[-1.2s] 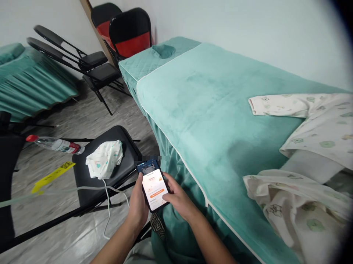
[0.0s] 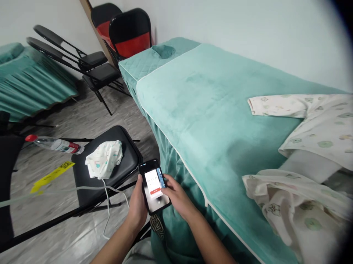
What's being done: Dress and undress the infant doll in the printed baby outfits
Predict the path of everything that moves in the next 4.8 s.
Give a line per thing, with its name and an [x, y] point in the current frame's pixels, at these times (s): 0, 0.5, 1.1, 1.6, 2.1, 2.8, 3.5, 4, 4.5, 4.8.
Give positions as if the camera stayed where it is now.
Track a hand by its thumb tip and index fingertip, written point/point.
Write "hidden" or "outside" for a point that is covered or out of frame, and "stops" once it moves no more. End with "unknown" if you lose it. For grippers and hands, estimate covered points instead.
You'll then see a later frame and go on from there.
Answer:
smartphone: [154, 186] [155, 188] [155, 188] [156, 188] [155, 187] [155, 188] [119, 159] [114, 158] [114, 158] hidden
white diaper: [104, 159] [104, 159] [104, 159] [104, 159] [104, 159] [104, 159] [104, 159] [92, 160] [86, 152] [114, 160]
left hand: [144, 176]/[153, 174] [146, 177]/[154, 175] [146, 177]/[154, 175] [147, 178]/[156, 177] [146, 177]/[155, 174] [144, 176]/[157, 172] [119, 155]/[122, 156] [117, 153]/[108, 148] [98, 154]/[89, 148] [134, 158]/[121, 151]
right hand: [162, 189]/[160, 175] [164, 191]/[159, 177] [164, 180]/[161, 179] [160, 186]/[160, 181] [158, 190]/[156, 175] [158, 192]/[165, 169] [160, 189]/[165, 171] [158, 189]/[161, 173] [157, 190]/[157, 177] [156, 191]/[156, 179]

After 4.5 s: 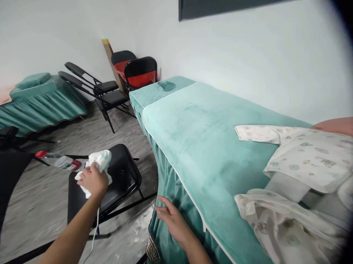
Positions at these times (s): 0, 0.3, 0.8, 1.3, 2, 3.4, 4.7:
white diaper: [96, 169] [119, 178] [113, 174] [171, 184] stops
printed baby pants: [290, 227] [290, 227] [290, 227] [290, 227] [290, 227] [291, 206] [288, 208]
printed baby shirt: [309, 157] [309, 157] [309, 157] [309, 157] [321, 151] [348, 169] [348, 169]
left hand: [104, 171]/[97, 165] [136, 177]/[125, 169] [123, 170]/[113, 166] [197, 176]/[199, 165] [316, 160]/[311, 161] [311, 166]/[293, 167] [294, 221]/[273, 197]

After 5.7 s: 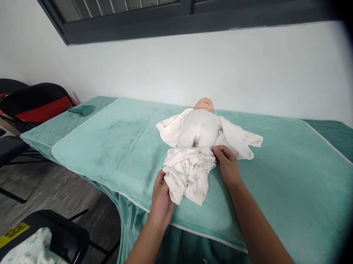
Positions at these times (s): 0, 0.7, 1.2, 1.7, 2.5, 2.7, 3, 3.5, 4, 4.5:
printed baby pants: [189, 173] [191, 174] [190, 172] [190, 172] [190, 171] [191, 172] [189, 172] [190, 176] [190, 176] [192, 159]
left hand: [175, 175]/[173, 168] [181, 179]/[180, 173] [179, 159]/[176, 159] [167, 166]/[167, 170] [182, 170]/[177, 165] [184, 174]/[179, 168] [161, 154]/[161, 153] [175, 157]/[176, 157] [176, 162]/[175, 162] [181, 126]/[177, 127]
right hand: [215, 148]/[213, 153] [215, 149]/[214, 153] [215, 149]/[213, 153] [215, 150]/[226, 135] [213, 150]/[219, 135] [212, 151]/[216, 137] [208, 157]/[210, 157] [208, 163]/[213, 162] [212, 162]/[213, 164] [222, 127]/[224, 132]

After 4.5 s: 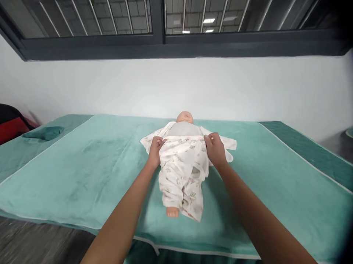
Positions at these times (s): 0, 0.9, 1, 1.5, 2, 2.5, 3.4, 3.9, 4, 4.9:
printed baby pants: [183, 172] [182, 170] [182, 170] [183, 169] [188, 169] stops
left hand: [168, 141]/[164, 142] [168, 130]/[164, 135] [169, 132]/[165, 137] [174, 136]/[176, 137] [176, 136]/[180, 138] [174, 135]/[171, 137] [179, 138]/[183, 136] [177, 135]/[183, 135] [177, 135]/[183, 135] [175, 133]/[183, 133]
right hand: [204, 137]/[207, 141] [192, 127]/[196, 131] [191, 128]/[195, 132] [197, 138]/[201, 146] [202, 134]/[204, 123] [202, 134]/[206, 121] [202, 134]/[207, 122] [202, 134]/[206, 122] [203, 134]/[206, 122] [204, 132]/[202, 125]

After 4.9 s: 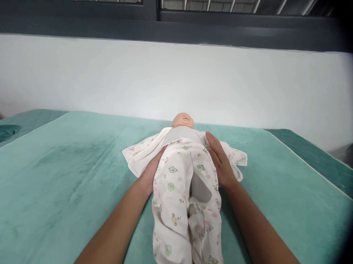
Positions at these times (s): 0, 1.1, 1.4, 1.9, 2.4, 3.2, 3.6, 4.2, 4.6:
printed baby pants: [185, 203] [189, 200] [191, 198] [183, 204] [183, 204] [175, 205] [173, 205] [177, 203] [187, 200]
left hand: [169, 147]/[180, 146] [162, 145]/[174, 143] [162, 146]/[174, 144] [166, 148]/[177, 148] [165, 147]/[180, 149] [163, 140]/[178, 143] [167, 149]/[174, 148] [163, 146]/[178, 151] [163, 146]/[182, 150]
right hand: [209, 147]/[207, 136] [211, 158]/[207, 162] [213, 149]/[209, 156] [207, 160]/[211, 162] [213, 164]/[213, 164] [208, 183]/[203, 180] [207, 190]/[204, 186] [204, 180]/[208, 183] [206, 171]/[212, 175]

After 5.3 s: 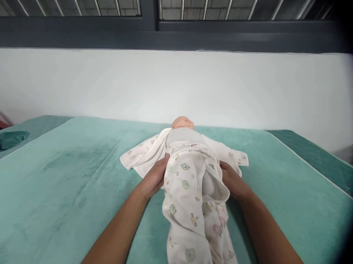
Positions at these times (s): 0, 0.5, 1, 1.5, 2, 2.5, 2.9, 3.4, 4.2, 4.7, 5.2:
printed baby pants: [195, 204] [202, 206] [198, 208] [188, 214] [187, 196] [186, 196] [189, 192] [189, 201] [190, 205] stops
infant doll: [189, 157] [193, 159] [190, 159] [183, 158] [183, 158] [183, 158] [183, 153] [184, 157] stops
left hand: [170, 155]/[179, 151] [173, 157]/[178, 164] [171, 156]/[168, 158] [174, 158]/[176, 153] [164, 135]/[165, 141] [172, 137]/[168, 143] [167, 135]/[168, 135] [160, 154]/[163, 149] [171, 167]/[173, 159] [175, 170]/[175, 160] [176, 170]/[178, 165]
right hand: [206, 168]/[201, 167] [216, 160]/[215, 158] [213, 161]/[211, 157] [203, 162]/[206, 164] [194, 137]/[198, 141] [193, 141]/[196, 144] [190, 134]/[193, 135] [202, 149]/[203, 152] [203, 152]/[202, 153] [201, 153]/[204, 156] [204, 153]/[206, 162]

